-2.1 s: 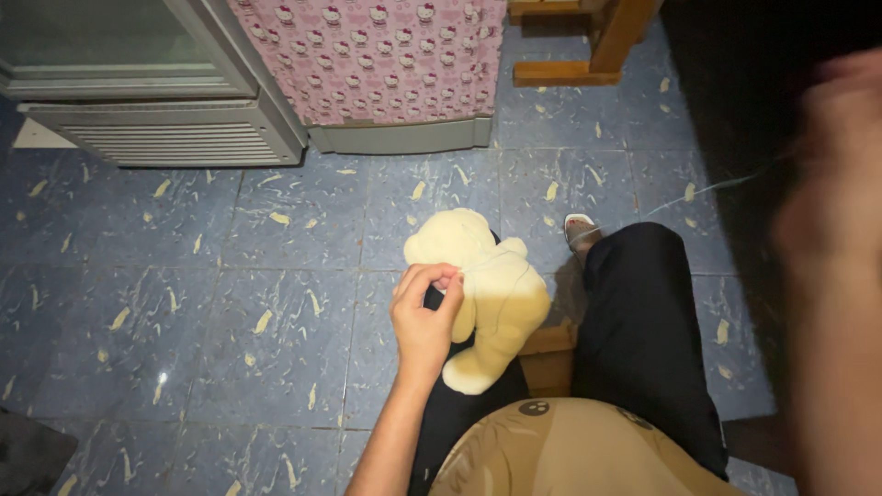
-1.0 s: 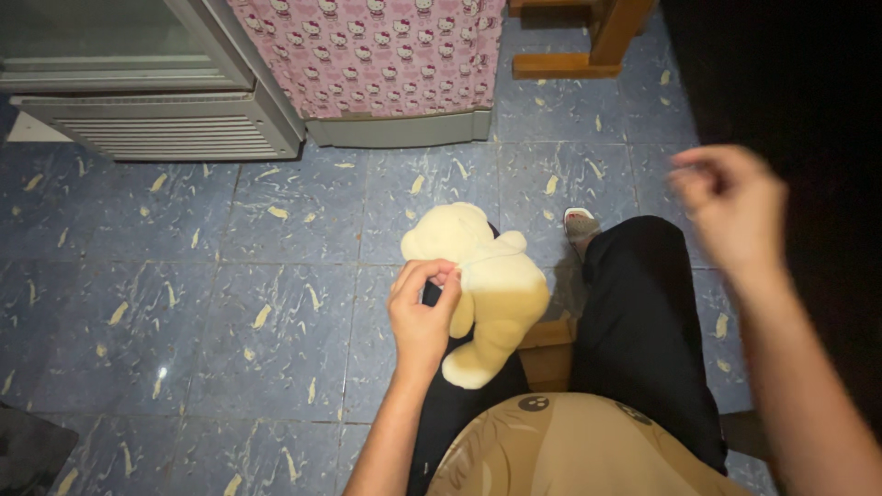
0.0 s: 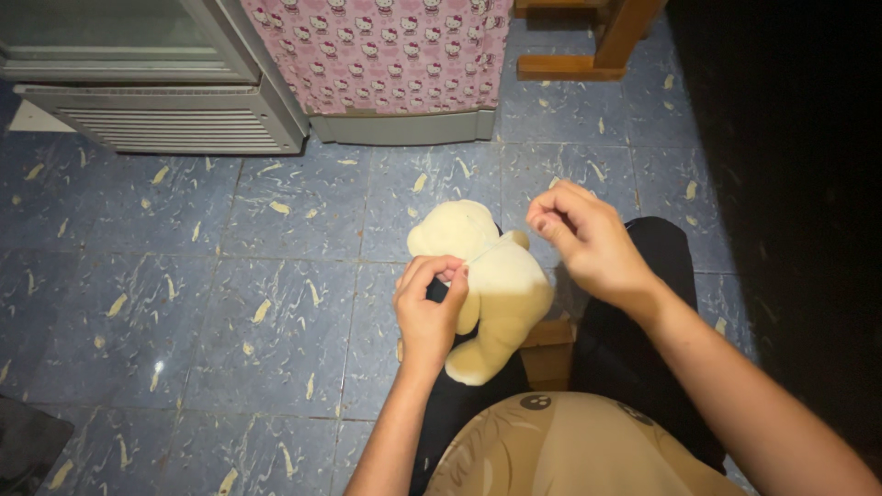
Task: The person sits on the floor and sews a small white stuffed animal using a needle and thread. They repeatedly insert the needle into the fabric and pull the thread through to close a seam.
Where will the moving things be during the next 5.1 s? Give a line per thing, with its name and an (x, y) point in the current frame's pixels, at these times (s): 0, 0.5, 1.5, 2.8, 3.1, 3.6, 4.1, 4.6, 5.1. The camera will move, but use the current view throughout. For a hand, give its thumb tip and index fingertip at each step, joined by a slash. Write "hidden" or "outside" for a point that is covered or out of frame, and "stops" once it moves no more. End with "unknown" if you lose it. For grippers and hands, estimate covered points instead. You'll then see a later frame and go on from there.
sewing needle with thread: (529, 225) (542, 237) (529, 285) hidden hidden (513, 224) (485, 266) (493, 254) (485, 253)
left hand: (463, 272)/(458, 266) (466, 272)/(459, 268) (451, 294)/(450, 281) (486, 294)/(474, 277) (475, 293)/(467, 269) (468, 262)/(462, 254) (468, 266)/(462, 257) (470, 271)/(469, 260) (473, 264)/(473, 258)
right hand: (537, 222)/(534, 223) (550, 234)/(544, 248) (540, 322)/(541, 326) (518, 242)/(503, 243) (503, 249)/(501, 252) (536, 232)/(519, 228) (499, 273)/(502, 264) (505, 254)/(501, 251) (497, 264)/(492, 247)

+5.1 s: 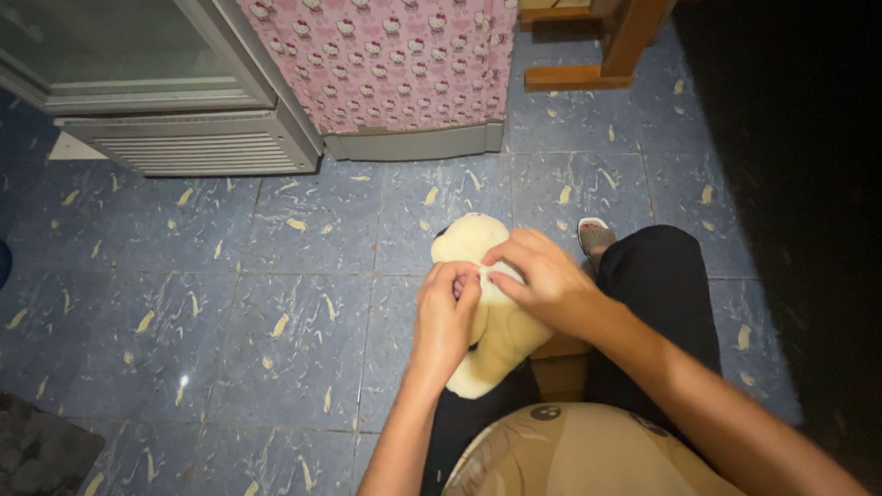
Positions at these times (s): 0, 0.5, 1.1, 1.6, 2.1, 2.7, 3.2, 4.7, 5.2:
cream-white stuffed bear: (496, 300) (500, 299) (498, 312) (496, 317) (492, 315) (491, 315) stops
sewing needle with thread: (485, 266) (506, 261) (500, 274) (490, 281) (490, 277) (493, 265) (489, 282) (485, 288) (486, 295)
left hand: (474, 277)/(474, 271) (485, 292)/(482, 284) (467, 304)/(479, 285) (477, 299)/(469, 290) (474, 297)/(468, 293) (470, 287)/(466, 281) (468, 287)/(464, 277) (466, 288)/(462, 283) (471, 290)/(467, 284)
right hand: (497, 276)/(491, 260) (513, 271)/(509, 266) (506, 283)/(499, 278) (496, 288)/(492, 283) (493, 283)/(491, 279) (506, 271)/(496, 267) (502, 290)/(501, 276) (493, 287)/(507, 285) (493, 298)/(504, 283)

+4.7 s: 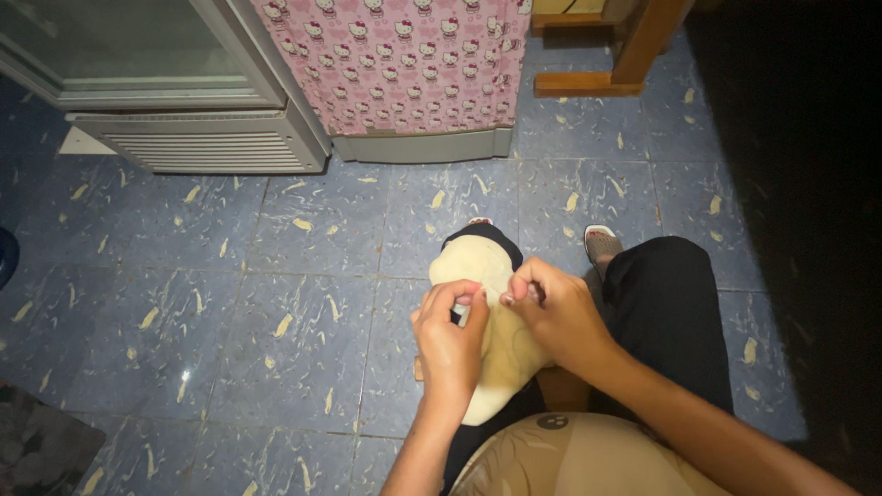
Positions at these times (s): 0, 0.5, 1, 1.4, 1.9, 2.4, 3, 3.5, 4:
sewing needle with thread: (499, 296) (500, 303) (492, 299) (501, 308) (484, 275) (574, 204) (503, 269) (674, 160) (487, 289)
right hand: (508, 295)/(522, 294) (507, 307)/(519, 292) (500, 301)/(509, 293) (516, 315)/(523, 308) (509, 282)/(506, 284) (610, 189)/(604, 187) (523, 274)/(512, 262) (668, 167)/(670, 157) (505, 286)/(498, 273)

